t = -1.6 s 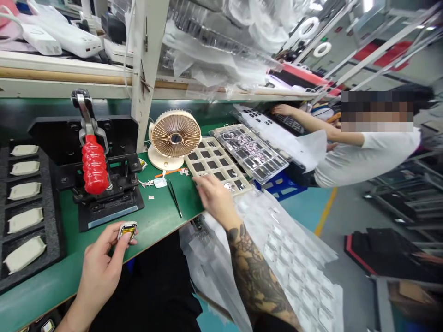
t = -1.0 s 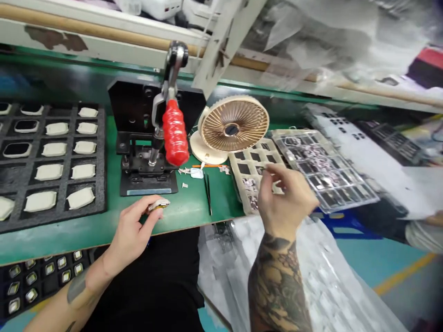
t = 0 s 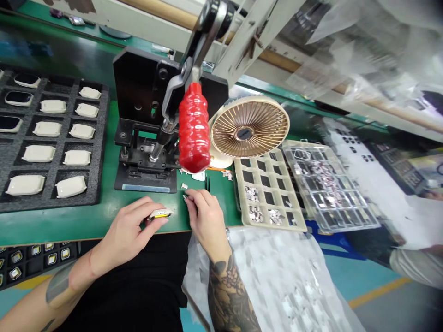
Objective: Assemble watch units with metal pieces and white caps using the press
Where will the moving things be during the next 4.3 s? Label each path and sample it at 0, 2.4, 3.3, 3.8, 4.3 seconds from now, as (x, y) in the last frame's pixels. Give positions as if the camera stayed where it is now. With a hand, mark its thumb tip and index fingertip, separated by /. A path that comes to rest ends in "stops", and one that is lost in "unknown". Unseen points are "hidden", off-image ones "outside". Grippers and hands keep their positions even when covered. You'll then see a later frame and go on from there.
white watch unit: (160, 214) (144, 201) (153, 203) (146, 193) (129, 220)
white watch cap: hidden (338, 287) (153, 199) (146, 190) (129, 218)
left hand: (164, 218)/(168, 215) (150, 210)/(146, 186) (150, 204)/(157, 193) (144, 193)/(146, 177) (135, 227)/(132, 208)
right hand: (190, 198)/(185, 191) (349, 294)/(342, 279) (161, 202)/(158, 194) unknown

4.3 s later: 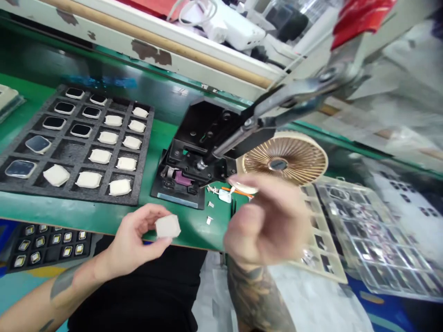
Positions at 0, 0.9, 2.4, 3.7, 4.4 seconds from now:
press lever with red handle: (360, 17) (360, 17) hidden (184, 138) (184, 138)
purple watch unit: (182, 178) (208, 204) (166, 205) (187, 217) (186, 216)
small metal piece: hidden hidden hidden (201, 221) (217, 192)
left hand: (172, 236)/(170, 217) (176, 186)/(183, 184) (166, 198)/(164, 208) (184, 221)/(184, 212) (184, 218)/(186, 205)
right hand: (221, 202)/(218, 182) (208, 215)/(210, 198) unknown

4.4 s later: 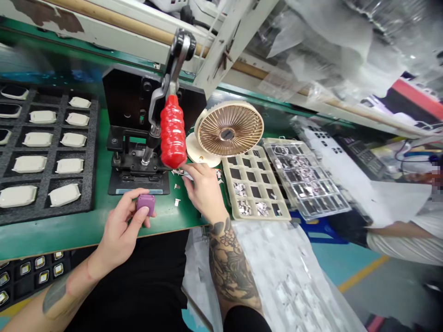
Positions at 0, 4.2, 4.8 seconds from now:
purple watch unit: (145, 204) (132, 209) (134, 216)
left hand: (145, 206)/(147, 193) (151, 211)/(142, 197) (141, 194)/(142, 209)
right hand: (186, 177)/(180, 168) (310, 167)/(300, 168) (148, 196)/(139, 200)

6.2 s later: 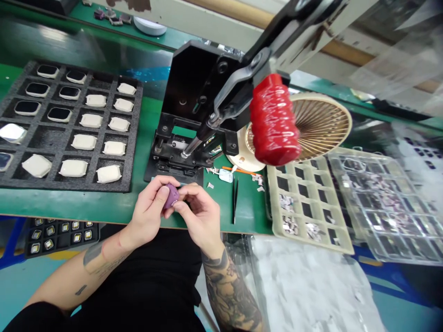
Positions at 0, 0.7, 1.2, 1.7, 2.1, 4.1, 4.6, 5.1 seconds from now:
white watch unit: hidden hidden hidden (180, 164) (175, 161) (48, 139) stops
press lever with red handle: (274, 122) (274, 122) (274, 122) hidden (243, 124) stops
purple watch unit: (171, 196) (166, 198) (174, 187) (171, 189) (155, 194) hidden hidden hidden
white watch unit: (59, 114) (59, 114) (59, 114) (59, 114) (59, 114) (43, 115) (154, 190) (175, 189)
black tweezers: (235, 200) (235, 200) (235, 200) (235, 200) (235, 200) hidden (238, 194) (221, 212)
left hand: (169, 186)/(177, 189) (176, 202)/(175, 186) (175, 190)/(180, 182) (167, 182)/(182, 178) (153, 202)/(158, 180) (66, 113)/(68, 112) (156, 191)/(164, 189) (181, 191)/(180, 188)
right hand: (172, 201)/(177, 197) (210, 227)/(208, 231) unknown

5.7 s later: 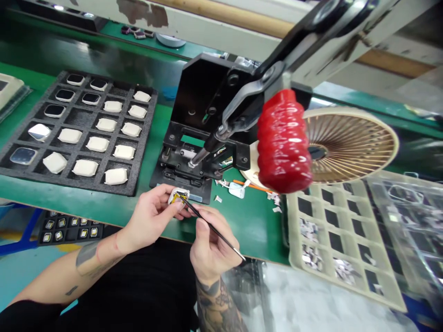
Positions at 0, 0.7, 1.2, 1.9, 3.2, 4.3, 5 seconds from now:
white watch unit: (179, 196) (175, 197) (199, 208) (197, 219) (193, 222) hidden hidden
black tweezers: (213, 229) (224, 221) outside (243, 222) stops
left hand: (189, 201)/(185, 199) (181, 199)/(182, 181) (186, 205)/(181, 184) (183, 215)/(181, 195) (192, 222)/(194, 224) unknown
right hand: (197, 218)/(200, 212) (210, 214)/(210, 208) outside (338, 240)/(319, 229) (199, 218)/(196, 217) outside/(348, 331) outside

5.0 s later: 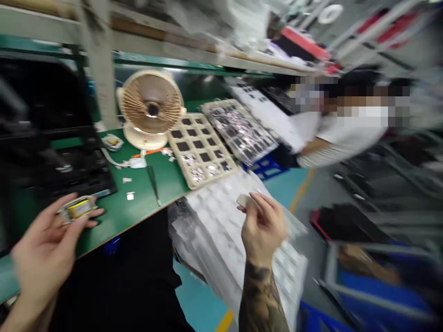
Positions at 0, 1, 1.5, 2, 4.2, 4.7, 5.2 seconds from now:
press lever with red handle: (65, 110) (65, 110) (65, 110) (65, 110) hidden (116, 117) (116, 117)
white watch unit: hidden (90, 208) (80, 205) (62, 227) hidden hidden hidden
white watch cap: (244, 200) (88, 205) (79, 202) (61, 225) hidden hidden hidden
black tweezers: (154, 184) (154, 184) (154, 184) (154, 184) (154, 184) (154, 184) (145, 204)
right hand: (247, 201)/(244, 194) (99, 203)/(91, 199) (34, 184)/(44, 107) (43, 152)/(7, 114) unknown

